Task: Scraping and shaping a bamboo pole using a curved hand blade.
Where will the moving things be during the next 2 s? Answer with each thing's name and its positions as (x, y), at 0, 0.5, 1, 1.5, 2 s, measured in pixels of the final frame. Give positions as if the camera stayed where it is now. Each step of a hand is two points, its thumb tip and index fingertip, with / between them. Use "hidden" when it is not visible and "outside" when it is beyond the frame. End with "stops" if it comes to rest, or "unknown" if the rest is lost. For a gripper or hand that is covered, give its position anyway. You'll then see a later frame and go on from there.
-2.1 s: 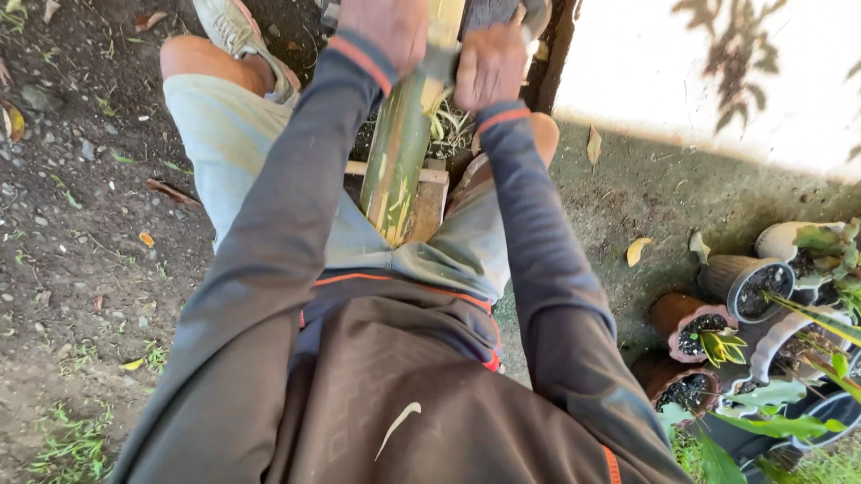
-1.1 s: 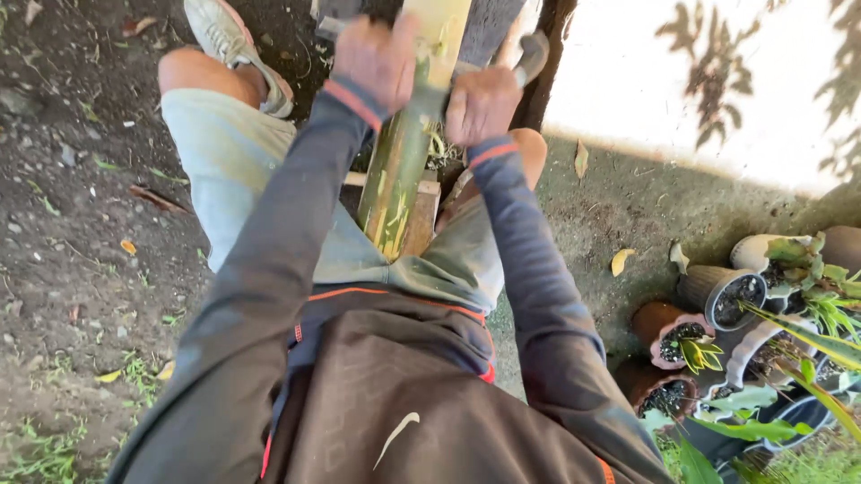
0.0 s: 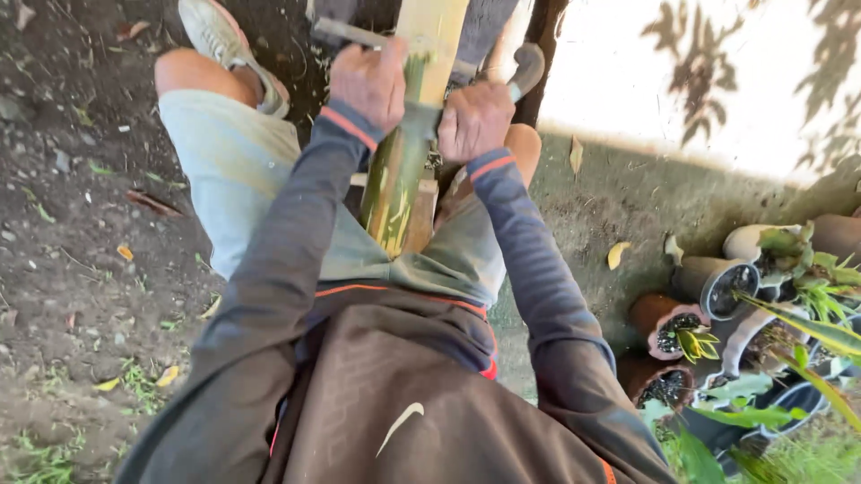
curved hand blade: (421, 120) (413, 147) (416, 144) (423, 127) (421, 146)
left hand: (399, 65)/(402, 47) (389, 95)/(392, 82) (393, 86)/(396, 74) (401, 69)/(403, 58) (398, 85)/(402, 74)
right hand: (448, 113)/(456, 118) (438, 134)/(449, 140) (443, 125)/(454, 134) (451, 119)/(461, 126) (449, 127)/(460, 134)

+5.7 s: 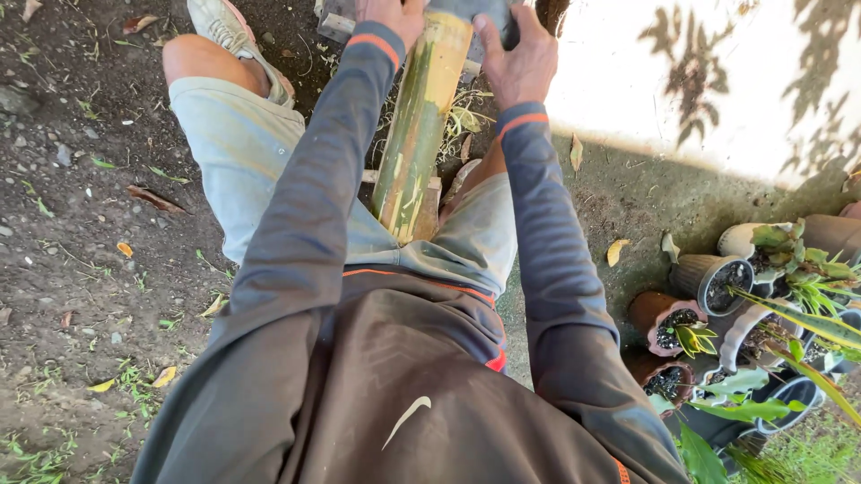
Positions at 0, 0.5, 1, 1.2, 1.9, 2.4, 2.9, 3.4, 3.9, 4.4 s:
curved hand blade: (471, 8) (471, 49) outside (477, 58) (474, 69) (488, 51) outside (464, 51) (472, 61) (517, 15)
right hand: (477, 22)/(505, 13) (474, 68)/(501, 78) (495, 17)/(516, 14) (481, 64)/(498, 65) (483, 78)/(496, 76) (496, 57)/(507, 66) outside (481, 58)/(493, 67) (482, 71)/(496, 72) (512, 14)/(524, 4)

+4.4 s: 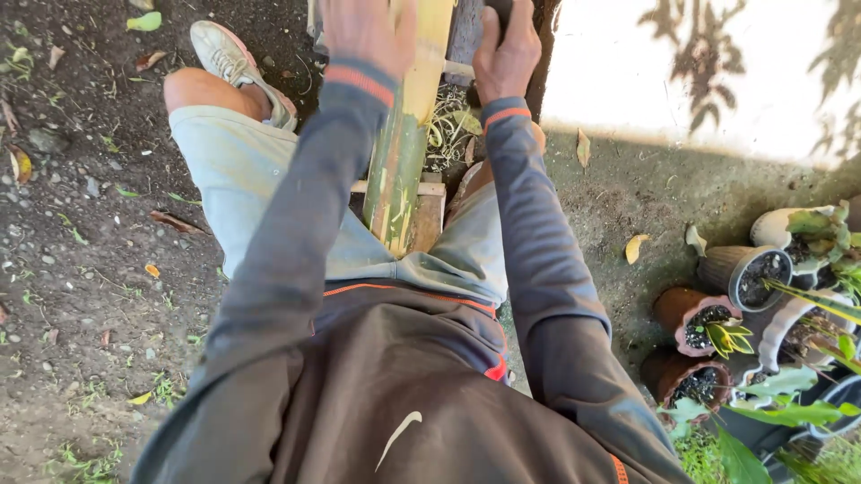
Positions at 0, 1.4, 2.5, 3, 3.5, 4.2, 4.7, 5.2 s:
curved hand blade: (498, 8) outside outside (419, 49) (419, 70) (424, 71) (428, 49) outside
partly peeled green bamboo pole: (409, 118) (432, 69) (383, 91) (388, 72) (385, 79) stops
left hand: (405, 7)/outside (422, 159)/(411, 116) (406, 180)/(358, 136) (416, 141)/(355, 94) (369, 70)/(369, 55) (373, 61)/(377, 52) (376, 38)/(370, 30) unknown
right hand: (492, 8)/outside (512, 5)/(510, 13) (471, 37)/(477, 51) (431, 64)/(446, 55) (429, 74)/(446, 78) (439, 74)/(457, 83) (441, 49)/(449, 54) outside/(472, 7)

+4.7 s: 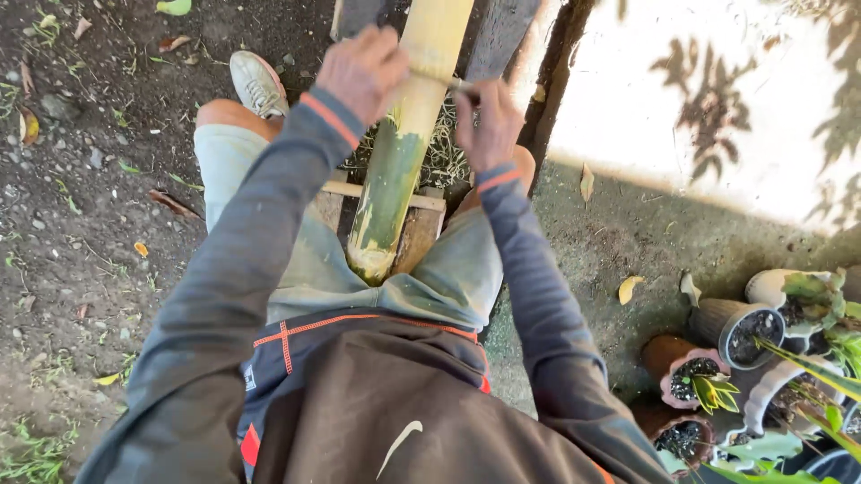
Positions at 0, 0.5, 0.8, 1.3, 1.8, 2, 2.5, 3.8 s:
curved hand blade: (449, 82) (472, 18) (452, 94) (447, 88) (517, 19) (527, 19) (496, 31) (462, 20)
partly peeled green bamboo pole: (408, 128) (408, 128) (408, 128) (408, 128) (408, 128) (392, 113) (379, 127) (374, 138)
right hand: (462, 82)/(469, 87) (478, 31)/(496, 45) (464, 97)/(477, 103) (458, 94)/(471, 99) (497, 19)/(504, 34) (513, 27)/(508, 46) (487, 43)/(485, 52) (452, 31)/(464, 29)

